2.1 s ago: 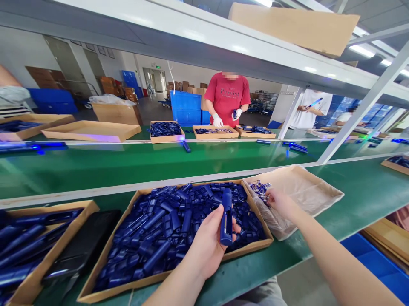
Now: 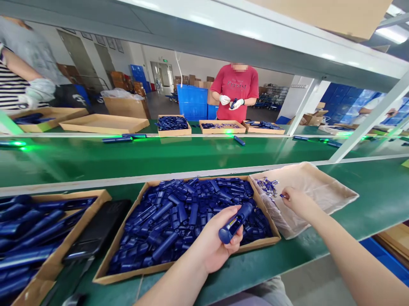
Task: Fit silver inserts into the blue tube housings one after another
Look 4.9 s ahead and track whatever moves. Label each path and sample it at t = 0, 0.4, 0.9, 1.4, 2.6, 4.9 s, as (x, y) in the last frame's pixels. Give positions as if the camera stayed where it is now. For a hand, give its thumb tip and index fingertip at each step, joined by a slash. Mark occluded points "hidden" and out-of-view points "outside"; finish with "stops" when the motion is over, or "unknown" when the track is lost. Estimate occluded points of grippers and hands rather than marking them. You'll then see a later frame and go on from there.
blue tube housing: (235, 223) (237, 225) (218, 198) (218, 203) (229, 209) (225, 139)
silver battery insert: (282, 196) (233, 232) (219, 206) (220, 215) (228, 221) hidden
left hand: (237, 210)/(242, 209) (240, 212)/(241, 207) (215, 193)/(219, 194) (225, 204)/(227, 201) (232, 207)/(235, 199) (67, 221)/(67, 223)
right hand: (282, 200)/(280, 199) (244, 239)/(234, 238) (254, 206)/(243, 198) (246, 191)/(240, 191) (253, 195)/(253, 189) unknown

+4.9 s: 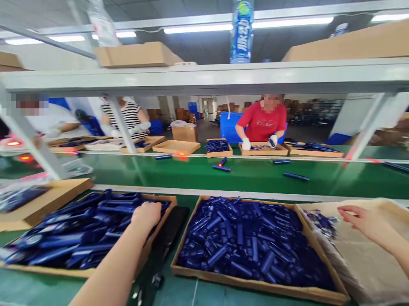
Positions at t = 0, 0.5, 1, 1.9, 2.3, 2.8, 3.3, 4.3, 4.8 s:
blue tube housing: hidden (260, 221) (278, 235) (270, 236) (271, 228) (266, 223) (279, 246) (284, 251) (284, 252)
silver battery insert: hidden hidden hidden hidden (279, 244) (271, 235) (278, 254) hidden hidden
left hand: (160, 211)/(160, 212) (251, 221)/(253, 215) (275, 215)/(277, 215) (268, 218)/(275, 218) (268, 217)/(272, 214) (267, 217)/(267, 214) (278, 224)/(293, 236) (287, 234)/(293, 243) (290, 236)/(289, 236)

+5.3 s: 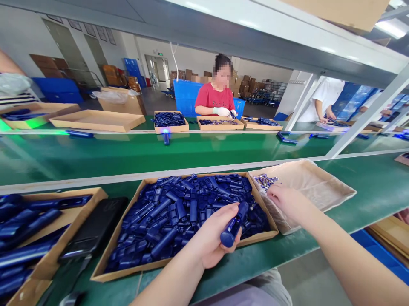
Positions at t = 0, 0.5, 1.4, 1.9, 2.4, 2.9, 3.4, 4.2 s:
blue tube housing: (235, 224) (231, 220) (235, 220) (223, 207) (229, 205) (235, 211) (232, 206) (234, 210)
silver battery insert: hidden hidden (230, 227) (222, 217) (227, 217) hidden hidden hidden
blue plastic cover: hidden hidden hidden hidden (233, 214) (232, 223) (229, 221) (231, 225)
left hand: (240, 207)/(241, 206) (234, 204)/(239, 205) (235, 203)/(237, 196) (224, 199)/(227, 201) (228, 198)/(233, 197) (231, 202)/(239, 201) (224, 196)/(236, 205) (222, 196)/(242, 205)
right hand: (273, 194)/(272, 201) (255, 203)/(254, 207) (242, 228)/(235, 218) (255, 199)/(247, 201) (241, 207)/(235, 203) (239, 212)/(229, 208) (232, 220)/(226, 207) (235, 216)/(234, 215)

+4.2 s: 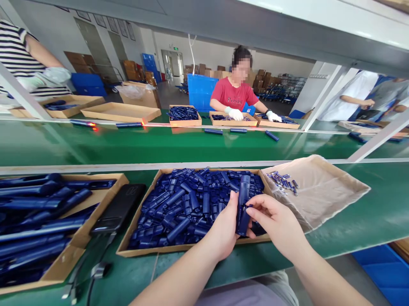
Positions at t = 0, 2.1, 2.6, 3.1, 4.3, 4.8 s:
blue tube housing: (243, 205) (137, 137) stops
blue tube housing: hidden hidden hidden (15, 176) (273, 210) (235, 194)

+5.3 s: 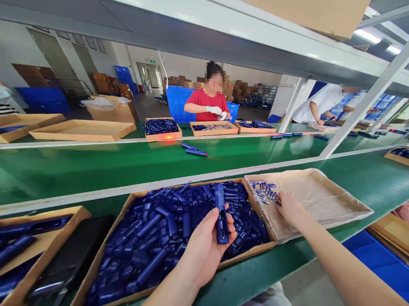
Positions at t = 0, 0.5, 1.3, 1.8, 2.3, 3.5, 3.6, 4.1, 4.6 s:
blue tube housing: (221, 214) (222, 213) (217, 210) (224, 227) (229, 234) (230, 238) (227, 236) (194, 206) (213, 213)
silver battery insert: (278, 201) (243, 214) (220, 218) (223, 229) hidden hidden hidden hidden hidden
silver battery insert: hidden hidden hidden hidden (226, 237) (226, 242) (226, 240) (201, 211) (222, 218)
left hand: (220, 210)/(227, 207) (220, 208)/(226, 202) (216, 207)/(221, 203) (223, 210)/(233, 217) (231, 216)/(238, 216) (233, 220)/(238, 213) (232, 217)/(235, 212) (194, 200)/(202, 195) (217, 206)/(223, 207)
right hand: (278, 204)/(278, 201) (255, 217)/(248, 213) (242, 219)/(231, 204) (270, 196)/(269, 196) (241, 246)/(226, 240) (245, 262)/(226, 252) (248, 259)/(228, 248) (228, 214)/(225, 209) (237, 218)/(231, 211)

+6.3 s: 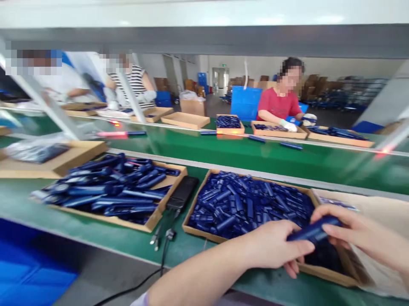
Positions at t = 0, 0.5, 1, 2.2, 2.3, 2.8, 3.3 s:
blue tube housing: (313, 231) (329, 192) (337, 171) stops
blue tube housing: hidden hidden (214, 173) (283, 201) (282, 201) (279, 197) (283, 210)
silver battery insert: hidden hidden hidden (286, 210) (286, 214) (284, 207) (280, 217)
left hand: (319, 249)/(311, 249) (141, 195)/(150, 200) (221, 182)/(214, 174) (282, 197)/(285, 195) (282, 197)/(284, 196) (281, 196)/(281, 194) (284, 198)/(288, 209)

